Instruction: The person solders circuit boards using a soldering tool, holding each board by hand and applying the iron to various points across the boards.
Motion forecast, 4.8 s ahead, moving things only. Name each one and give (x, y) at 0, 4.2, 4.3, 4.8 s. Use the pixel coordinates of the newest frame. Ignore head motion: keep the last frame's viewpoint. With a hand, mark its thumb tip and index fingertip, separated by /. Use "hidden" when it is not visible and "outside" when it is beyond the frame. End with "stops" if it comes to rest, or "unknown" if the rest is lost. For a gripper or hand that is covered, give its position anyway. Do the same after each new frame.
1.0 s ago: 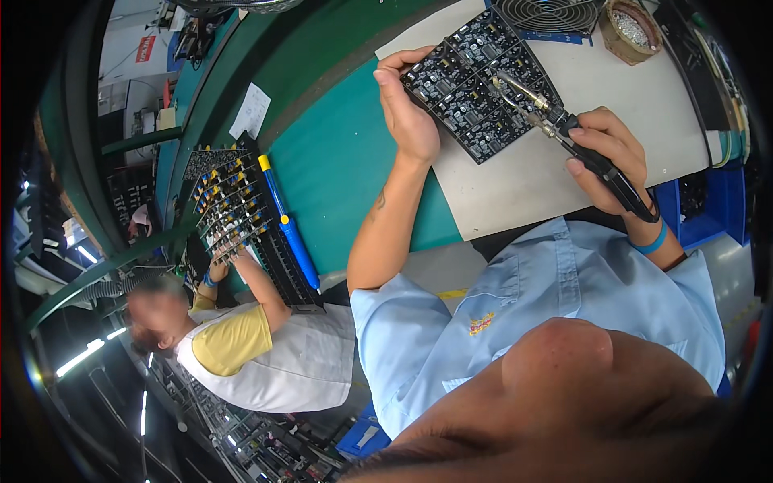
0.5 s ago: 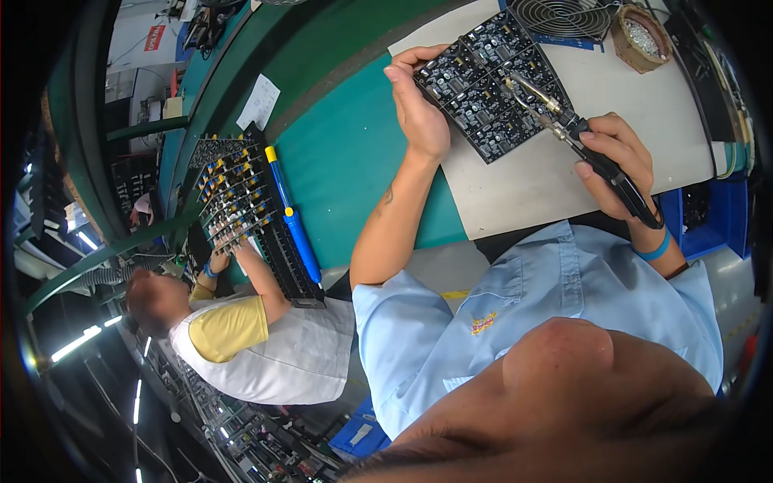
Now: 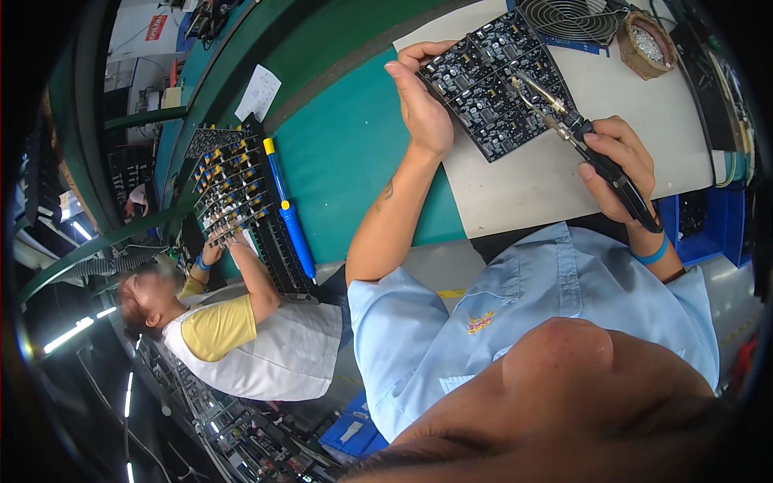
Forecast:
left hand: (377, 68)/(445, 45) (443, 67)/(454, 43) stops

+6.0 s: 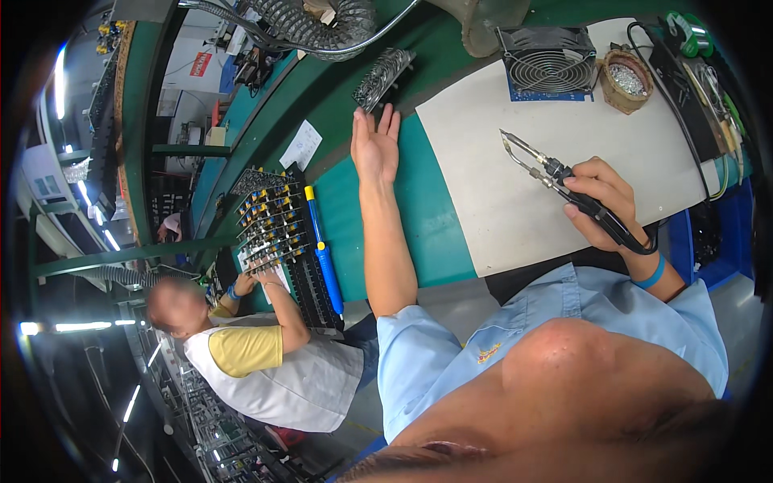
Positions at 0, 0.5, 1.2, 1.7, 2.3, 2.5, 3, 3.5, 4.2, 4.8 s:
black soldering iron with solder feeder: (575, 191) (574, 190) (574, 191) (570, 196) (567, 191) (575, 190) (663, 130) (652, 123) (652, 129) (650, 130)
black circuit board panel: (384, 78) (443, 46) stops
left hand: (357, 115)/(365, 104) (357, 112)/(379, 100) (352, 114)/(377, 101) (180, 178)/(177, 192) (327, 123)/(338, 118) (333, 121)/(341, 118) (355, 111)/(359, 112) (351, 113)/(349, 112) (362, 111)/(357, 109) (366, 115)/(359, 111)
right hand: (570, 208)/(565, 184) (570, 207)/(565, 182) (569, 206)/(564, 182) (566, 209)/(560, 185) (562, 205)/(557, 182) (570, 204)/(566, 180) (650, 140)/(656, 116) (644, 125)/(647, 102) (640, 129)/(644, 107) (639, 136)/(644, 113)

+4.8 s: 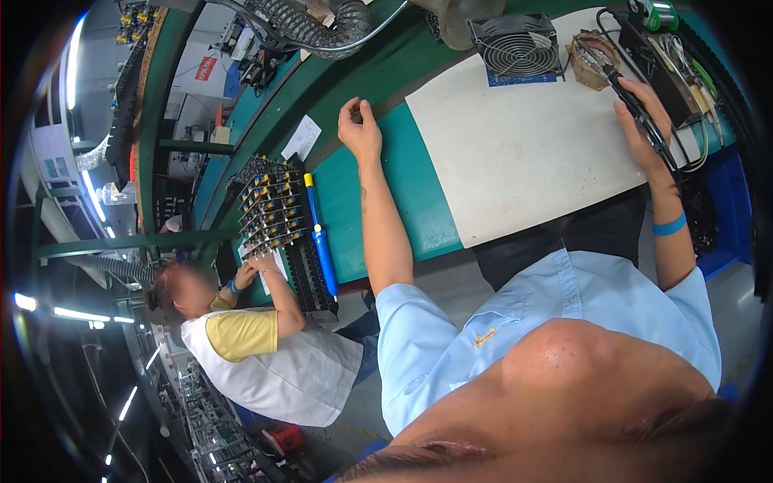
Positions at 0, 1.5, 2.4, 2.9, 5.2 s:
black soldering iron with solder feeder: (628, 99) (643, 103) (641, 112) (640, 110) (643, 102)
black circuit board panel: (273, 244) (273, 244) (261, 256) (356, 165) (457, 139)
left hand: (365, 107)/(359, 103) (355, 112)/(330, 112) (262, 241)/(257, 257) (294, 193)/(310, 164) (411, 120)/(433, 117)
right hand: (618, 106)/(620, 83) (634, 110)/(634, 88) (632, 116)/(634, 94) (627, 116)/(631, 90) (634, 110)/(638, 86)

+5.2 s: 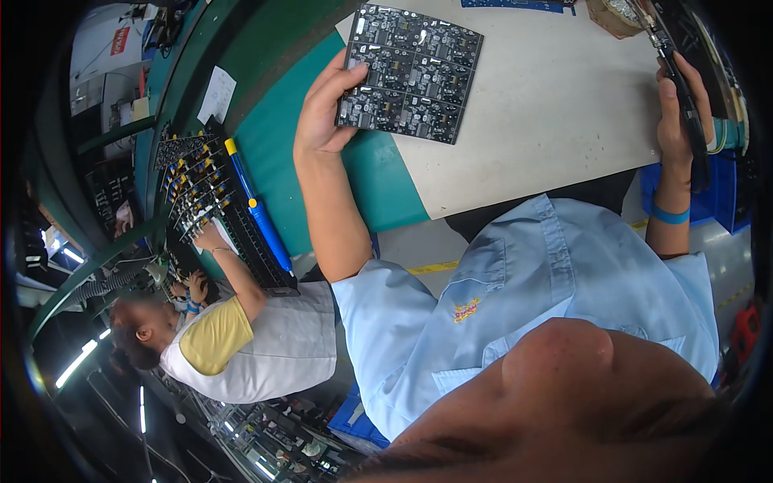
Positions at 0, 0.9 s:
black circuit board panel: (411, 74) (411, 55)
left hand: (341, 54)/(374, 44) (346, 35)/(364, 21)

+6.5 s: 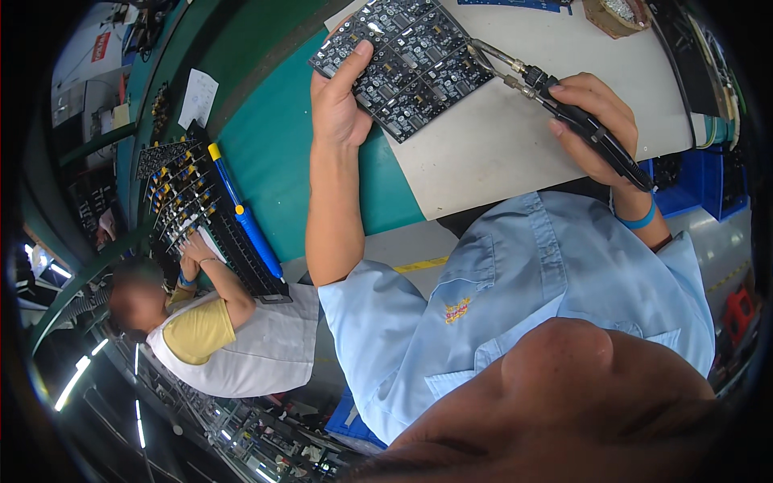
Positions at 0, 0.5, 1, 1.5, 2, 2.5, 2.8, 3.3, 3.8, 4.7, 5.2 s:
black soldering iron with solder feeder: (563, 109) (564, 109) (564, 109) (564, 138) (559, 137) (598, 122) (651, 84) (560, 117) (564, 123) (566, 119) (556, 116)

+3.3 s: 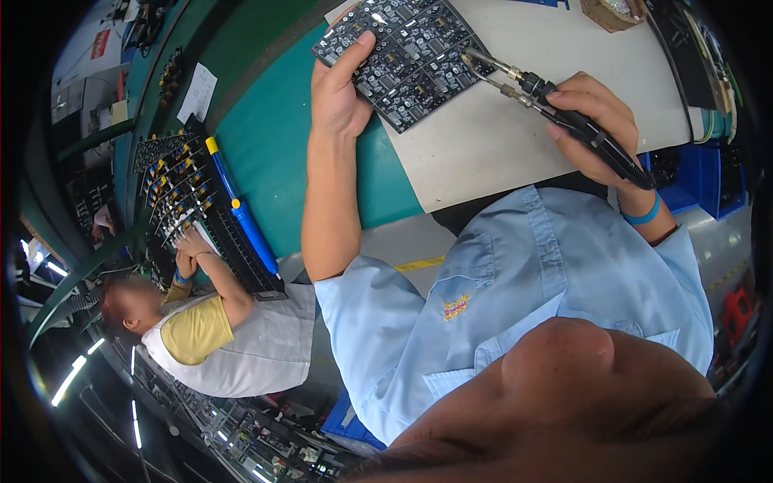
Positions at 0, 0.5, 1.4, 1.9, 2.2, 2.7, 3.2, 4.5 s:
black circuit board panel: (404, 55) (404, 55) (417, 58) stops

